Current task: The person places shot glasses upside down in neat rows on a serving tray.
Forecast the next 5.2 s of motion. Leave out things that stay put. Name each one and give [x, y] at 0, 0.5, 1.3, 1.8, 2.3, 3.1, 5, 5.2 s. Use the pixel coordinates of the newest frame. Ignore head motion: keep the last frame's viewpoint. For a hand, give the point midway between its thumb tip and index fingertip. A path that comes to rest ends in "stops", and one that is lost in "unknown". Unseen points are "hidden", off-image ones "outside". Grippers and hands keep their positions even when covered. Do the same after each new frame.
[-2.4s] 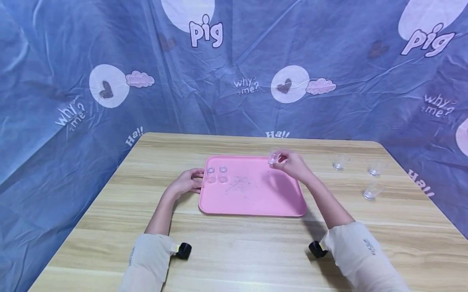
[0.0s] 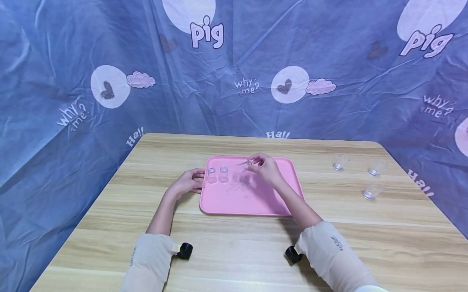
clear shot glass: [244, 166] [241, 172] [236, 174] stops
right hand: [252, 165] [244, 166] [238, 169] [237, 169] [241, 166] [288, 157] [387, 183] [384, 186]

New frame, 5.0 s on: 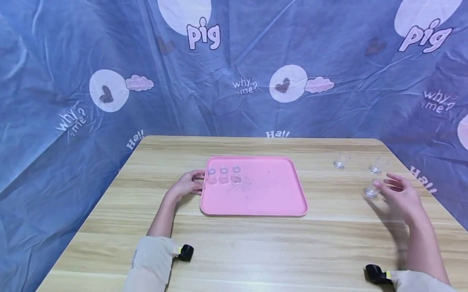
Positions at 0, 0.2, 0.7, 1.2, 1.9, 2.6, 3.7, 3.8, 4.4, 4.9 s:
clear shot glass: [373, 190] [373, 190] [372, 191] [372, 190] [373, 190] [371, 188] [335, 171] [333, 170] [307, 164] [287, 161]
right hand: [388, 181] [385, 184] [383, 189] [379, 195] [381, 197] [378, 192] [341, 174] [337, 173] [310, 166] [292, 165]

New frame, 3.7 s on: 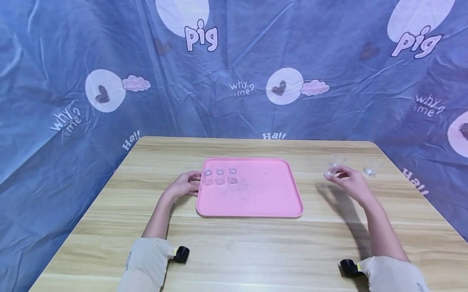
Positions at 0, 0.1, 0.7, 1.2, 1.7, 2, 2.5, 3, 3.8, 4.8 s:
clear shot glass: [331, 172] [328, 171] [303, 165] [284, 163] [270, 164] [266, 165] [262, 164] [257, 166] [250, 173] [246, 175]
right hand: [336, 175] [333, 174] [306, 167] [288, 166] [274, 168] [270, 169] [271, 169] [267, 166] [252, 167] [248, 171]

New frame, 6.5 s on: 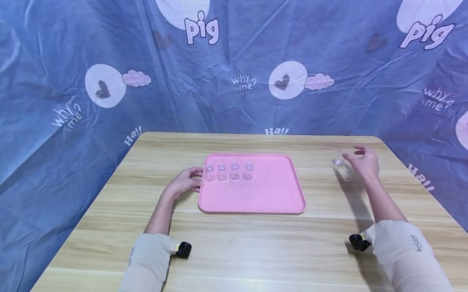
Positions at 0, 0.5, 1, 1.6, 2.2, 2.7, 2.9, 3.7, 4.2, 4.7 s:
clear shot glass: [339, 158] [339, 158] [338, 158] [338, 159] [329, 161] [324, 158] [320, 157] [303, 156] [290, 156] [280, 161]
right hand: [357, 149] [349, 159] [346, 162] [345, 164] [337, 163] [329, 159] [324, 159] [308, 157] [294, 159] [285, 164]

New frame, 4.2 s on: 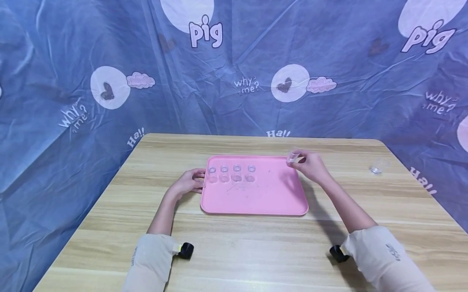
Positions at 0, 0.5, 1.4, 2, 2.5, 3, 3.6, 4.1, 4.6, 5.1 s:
clear shot glass: [292, 158] [282, 163] [275, 164] [270, 170] [265, 174] stops
right hand: [296, 161] [288, 166] [287, 167] [275, 167] [269, 171] [269, 170] [270, 168] [291, 160] [328, 151] [365, 154]

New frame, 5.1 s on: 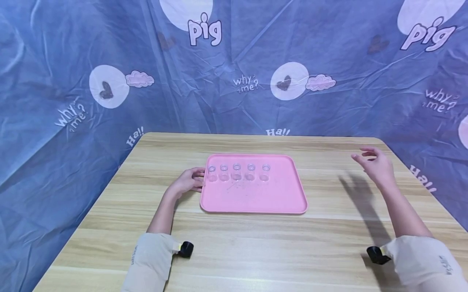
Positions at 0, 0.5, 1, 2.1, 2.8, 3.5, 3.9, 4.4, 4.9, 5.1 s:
clear shot glass: [377, 164] [377, 164] [378, 164] [377, 164] [376, 164] [375, 165] [369, 164] [363, 161] [350, 158] [345, 158]
right hand: [365, 152] [391, 159] [394, 168] [385, 169] [384, 171] [380, 169] [376, 167] [368, 164] [355, 161] [350, 161]

